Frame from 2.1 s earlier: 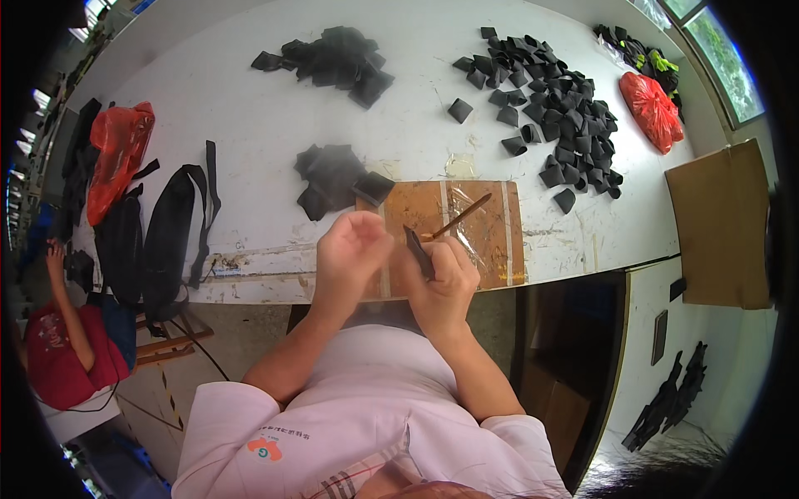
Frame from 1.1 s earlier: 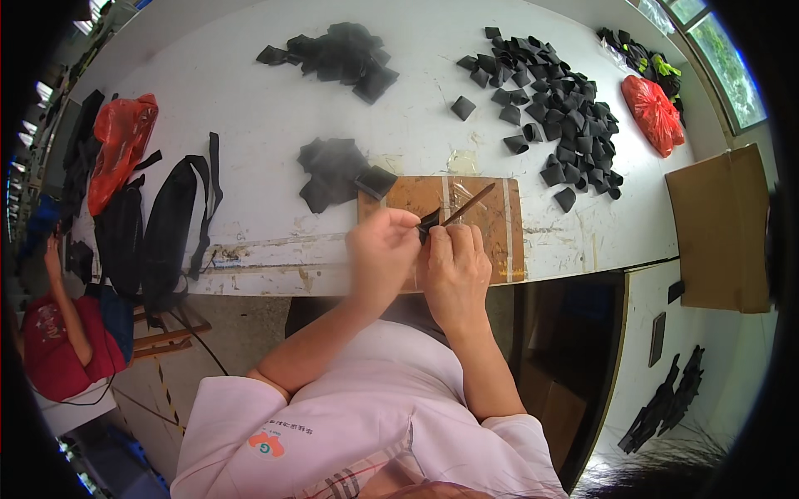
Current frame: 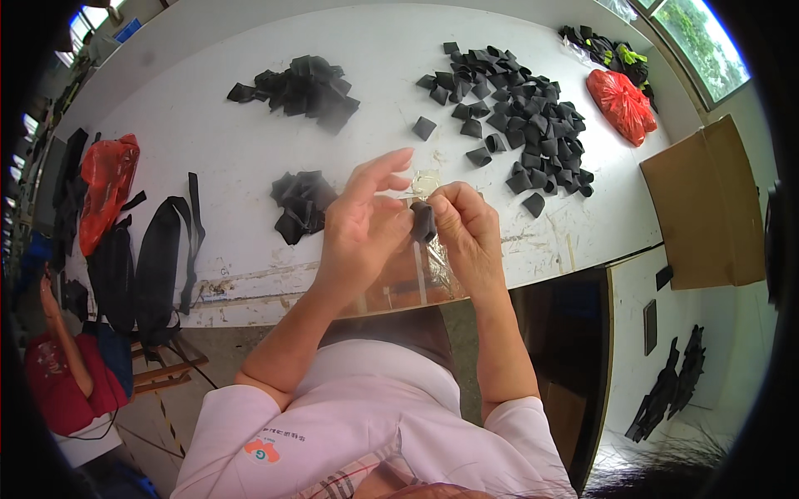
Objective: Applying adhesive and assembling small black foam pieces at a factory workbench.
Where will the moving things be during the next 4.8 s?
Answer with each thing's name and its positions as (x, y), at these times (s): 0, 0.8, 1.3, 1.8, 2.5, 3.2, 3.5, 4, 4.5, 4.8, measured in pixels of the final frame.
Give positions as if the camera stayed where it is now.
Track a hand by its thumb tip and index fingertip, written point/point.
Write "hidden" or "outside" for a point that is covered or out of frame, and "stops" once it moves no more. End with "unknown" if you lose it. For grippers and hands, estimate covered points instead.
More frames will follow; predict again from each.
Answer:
small black square piece: (423, 222) (407, 217) (495, 142) hidden hidden hidden hidden hidden hidden hidden
small black square piece: hidden hidden hidden (346, 209) (399, 244) (421, 224) (417, 214) (417, 231) (426, 215) (410, 209)
left hand: (413, 200)/(404, 157) (391, 215)/(401, 199) (358, 200)/(350, 192) (341, 219)/(342, 218) (384, 255)/(381, 237) (392, 227)/(404, 202) (394, 204)/(415, 179) (408, 219)/(414, 192) (429, 224)/(430, 189) (373, 199)/(385, 197)
right hand: (434, 198)/(422, 213) (428, 226)/(434, 220) (497, 168)/(482, 172) (389, 274)/(390, 276) (407, 256)/(412, 243) (449, 186)/(439, 220) (436, 187)/(427, 220) (424, 199)/(428, 227) (433, 223)/(441, 205) (423, 225)/(431, 211)

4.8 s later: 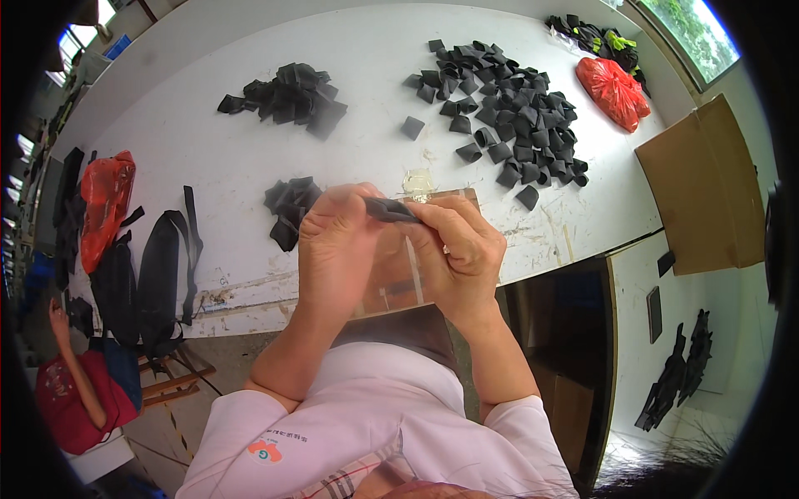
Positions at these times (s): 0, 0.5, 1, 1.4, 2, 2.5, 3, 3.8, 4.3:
small black square piece: (391, 210) (394, 211) (408, 210) hidden hidden hidden hidden hidden hidden
small black square piece: hidden hidden hidden hidden (373, 266) (364, 267) (339, 252) (346, 263) (390, 268)
left hand: (355, 202)/(366, 200) (396, 221)/(400, 213) (387, 211)/(390, 216) (316, 201)/(310, 190) (356, 259)/(356, 247) (344, 254)/(346, 255) (319, 244)/(325, 242) (341, 266)/(337, 266) (371, 272)/(372, 256)
right hand: (408, 225)/(414, 210) (415, 227)/(417, 214) (420, 223)/(424, 219) (496, 181)/(474, 186) (381, 247)/(376, 247) (375, 244)/(362, 248) (344, 233)/(337, 237) (342, 274)/(352, 263) (403, 268)/(404, 262)

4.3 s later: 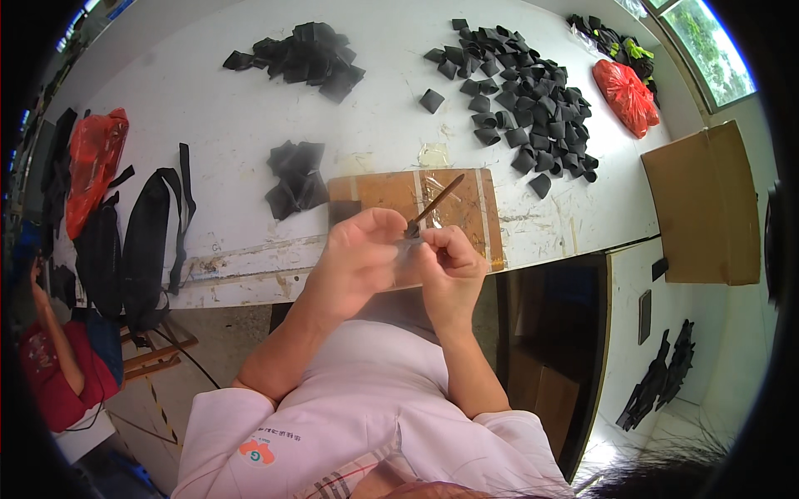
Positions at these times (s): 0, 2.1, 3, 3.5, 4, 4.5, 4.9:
small black square piece: (409, 243) (429, 181) (433, 194) (451, 222) (428, 232) (527, 139) hidden
left hand: (391, 245)/(394, 229) (415, 189)/(423, 180) (419, 182)/(426, 181) (433, 250)/(426, 224) (409, 245)/(407, 240) (341, 208)/(337, 200) (340, 214)/(332, 210)
right hand: (422, 244)/(423, 237) (449, 205)/(455, 190) (445, 212)/(447, 192) (461, 236)/(451, 250) (428, 256)/(440, 246) (545, 151)/(542, 144) (386, 259)/(394, 247)

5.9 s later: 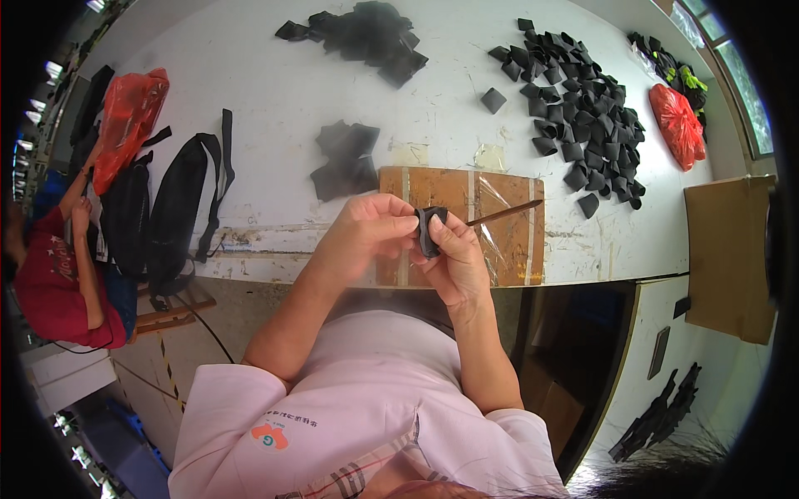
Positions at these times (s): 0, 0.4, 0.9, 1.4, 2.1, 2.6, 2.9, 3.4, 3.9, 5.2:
small black square piece: (429, 231) (419, 222) (449, 254) (524, 212) (545, 205) (652, 141) hidden hidden hidden hidden
small black square piece: hidden hidden hidden hidden hidden hidden hidden hidden (390, 189) (422, 236)
small black square piece: hidden hidden hidden hidden hidden hidden hidden hidden (382, 193) (422, 208)
small black square piece: hidden hidden hidden hidden hidden hidden hidden (324, 114) (338, 136) (338, 136)
left hand: (411, 218)/(414, 221) (413, 232)/(409, 230) (433, 247)/(434, 234) (477, 181)/(496, 178) (472, 173)/(486, 170) (345, 122)/(340, 110) (328, 135)/(321, 128) (308, 112)/(299, 108) (373, 175)/(387, 171) (407, 225)/(408, 210)
right hand: (435, 218)/(426, 218) (420, 243)/(433, 229) (457, 245)/(454, 246) (527, 180)/(512, 207) (511, 213)/(523, 202) (611, 182)/(591, 180) (476, 244)/(463, 250) (402, 239)/(400, 244) (403, 228)/(412, 227) (433, 233)/(438, 231)

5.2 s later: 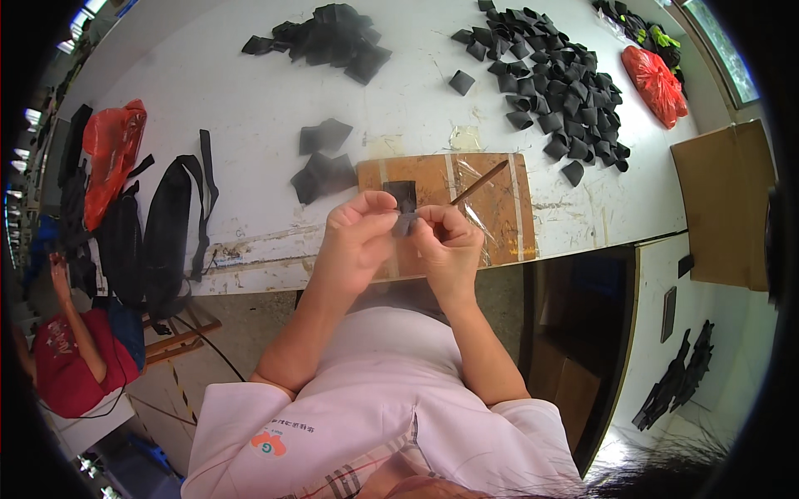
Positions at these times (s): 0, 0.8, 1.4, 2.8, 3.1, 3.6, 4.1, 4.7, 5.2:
small black square piece: (404, 225) (478, 180) (466, 168) hidden hidden hidden hidden hidden hidden
small black square piece: (399, 196) hidden hidden (443, 234) (433, 211) (459, 226) (471, 188) (471, 161) (470, 168)
left hand: (386, 215)/(386, 200) (468, 163)/(469, 139) (424, 147)/(439, 146) (419, 221)/(424, 218) (428, 228)/(427, 221) (437, 224)/(441, 207) (450, 169)/(469, 151) (420, 137)/(447, 135) (464, 156)/(471, 151)
right hand: (416, 220)/(420, 218) (487, 164)/(473, 186) (485, 185)/(494, 176) (450, 220)/(432, 222) (436, 234)/(448, 222) (475, 227)/(466, 231) (489, 158)/(475, 186) (477, 185)/(497, 175) (484, 181)/(493, 178)

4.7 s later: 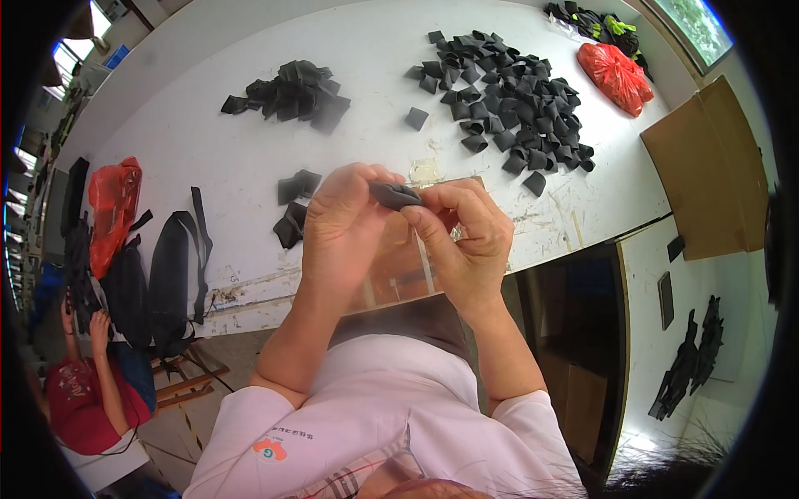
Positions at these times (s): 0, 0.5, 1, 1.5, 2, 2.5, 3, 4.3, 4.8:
small black square piece: (395, 195) (399, 200) (397, 198) (408, 232) (405, 247) hidden hidden hidden hidden
small black square piece: (288, 190) (288, 190) (288, 190) (288, 190) (288, 190) (287, 190) (385, 244) (408, 199) (414, 211)
left hand: (348, 182)/(372, 176) (388, 192)/(396, 185) (393, 204)/(395, 186) (395, 251)/(390, 243) (395, 267)/(392, 258) (277, 188)/(271, 186) (357, 238)/(358, 241) (378, 193)/(389, 181) (404, 204)/(410, 188)
right hand: (408, 214)/(425, 201) (420, 209)/(426, 205) (424, 205)/(432, 209) (428, 249)/(426, 255) (423, 262)/(424, 249) (475, 214)/(470, 211) (388, 253)/(392, 250) (430, 169)/(427, 201) (408, 227)/(426, 194)

